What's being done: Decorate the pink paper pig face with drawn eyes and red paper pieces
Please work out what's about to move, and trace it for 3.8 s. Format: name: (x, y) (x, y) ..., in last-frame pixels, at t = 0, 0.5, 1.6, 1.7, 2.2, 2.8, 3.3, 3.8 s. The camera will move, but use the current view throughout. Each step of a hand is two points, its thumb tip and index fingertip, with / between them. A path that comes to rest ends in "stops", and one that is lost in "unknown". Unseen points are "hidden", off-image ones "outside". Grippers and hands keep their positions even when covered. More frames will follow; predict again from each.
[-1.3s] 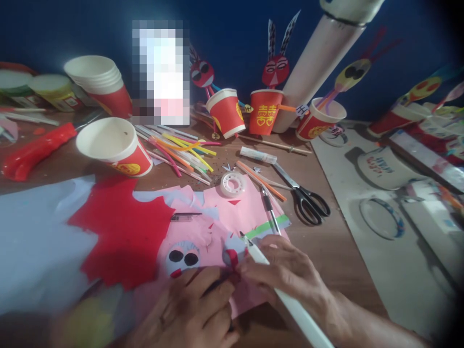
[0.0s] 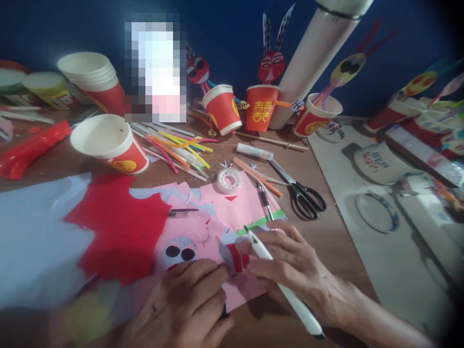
white marker pen: (284, 285) (319, 290) (287, 283) (286, 284) (283, 294) (308, 285) (304, 286) (303, 286)
black marker cap: (224, 311) (230, 312) hidden hidden hidden (231, 300) stops
plain red paper strip: (245, 258) (248, 254) (244, 254) (244, 254) (250, 246) (251, 251) stops
left hand: (232, 309)/(232, 298) (240, 313)/(235, 303) (249, 307)/(238, 297) (247, 306)/(240, 296) (243, 308)/(242, 295) (234, 303)/(240, 294) stops
right hand: (264, 270)/(250, 270) (285, 282)/(259, 250) (270, 277)/(254, 271) (267, 277)/(252, 271) (264, 275)/(252, 274) (274, 270)/(266, 272) (269, 270)/(264, 274) (270, 273)/(265, 276)

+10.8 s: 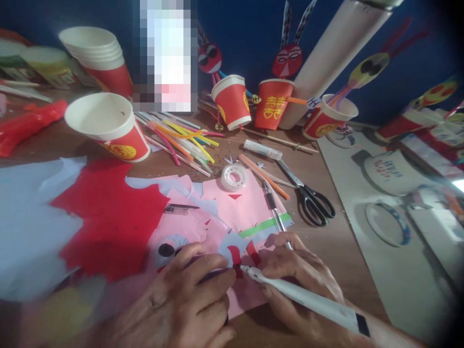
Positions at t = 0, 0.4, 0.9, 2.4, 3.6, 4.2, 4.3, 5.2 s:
white marker pen: (306, 299) (305, 297) (305, 294) (300, 287) (298, 284) (297, 283) (297, 283) (298, 287)
left hand: (244, 321)/(230, 308) (242, 319)/(230, 313) (237, 324)/(233, 316) (234, 326)/(233, 320) (234, 332)/(236, 320) (238, 323)/(238, 317) (236, 327)/(238, 318) (233, 330)/(237, 325)
right hand: (269, 278)/(268, 282) (269, 277)/(268, 283) (268, 278)/(266, 275) (266, 272)/(265, 273) (262, 264)/(260, 264) (263, 265)/(259, 262) (264, 263)/(261, 262) (262, 266)/(260, 268)

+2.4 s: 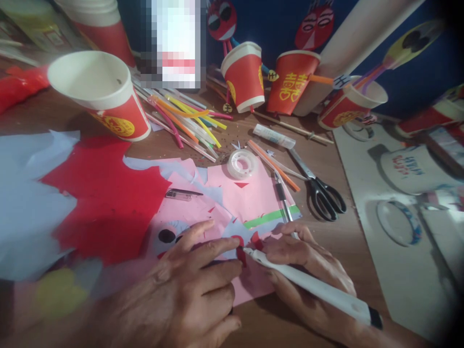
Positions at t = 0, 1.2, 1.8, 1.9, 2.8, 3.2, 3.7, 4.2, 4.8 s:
right hand: (272, 264)/(273, 266) (268, 256)/(267, 256) (269, 257)/(266, 254) (270, 255)/(268, 254) (268, 258)/(267, 260) (272, 260)/(270, 263) (270, 262)/(270, 264) (273, 263)/(273, 268) (274, 262)/(275, 267)

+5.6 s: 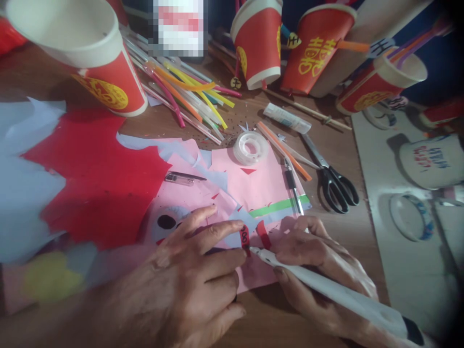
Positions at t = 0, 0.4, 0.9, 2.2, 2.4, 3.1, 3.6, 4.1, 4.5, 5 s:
white marker pen: (335, 291) (332, 288) (336, 291) (336, 298) (338, 299) (346, 298) (341, 269) (328, 263) (322, 262) (326, 268)
left hand: (240, 309)/(243, 299) (250, 310)/(243, 297) (254, 309)/(245, 297) (237, 318)/(244, 312) (238, 316)/(244, 310) (235, 314)/(247, 309) (233, 294)/(249, 293) (234, 297)/(249, 296) (235, 298)/(249, 295) unknown
right hand: (286, 258)/(282, 267) (285, 257)/(281, 264) (286, 257)/(283, 266) (286, 263)/(283, 275) (286, 263)/(287, 279) (290, 263)/(291, 276) (294, 253)/(290, 245) (284, 244)/(286, 243) (279, 242)/(281, 240) (282, 249)/(281, 245)

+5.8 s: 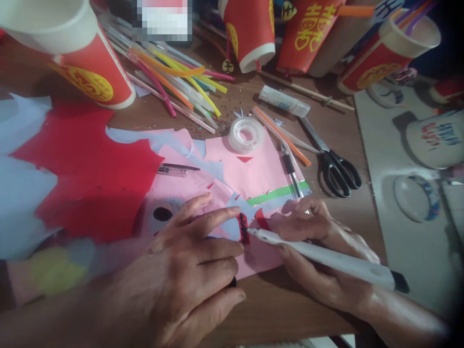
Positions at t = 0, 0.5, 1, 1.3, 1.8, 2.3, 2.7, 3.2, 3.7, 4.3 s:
white marker pen: (326, 257) (330, 261) (332, 266) (335, 269) (336, 271) (364, 246) (389, 224) (412, 250) (331, 280) (332, 272)
black marker cap: (233, 282) (233, 282) (232, 282) (232, 282) (233, 281) (231, 282) (227, 285) (213, 252) (246, 323) hidden
right hand: (283, 237)/(277, 244) (282, 241)/(278, 250) (284, 245)/(286, 256) (285, 247)/(287, 257) (286, 250)/(292, 261) unknown

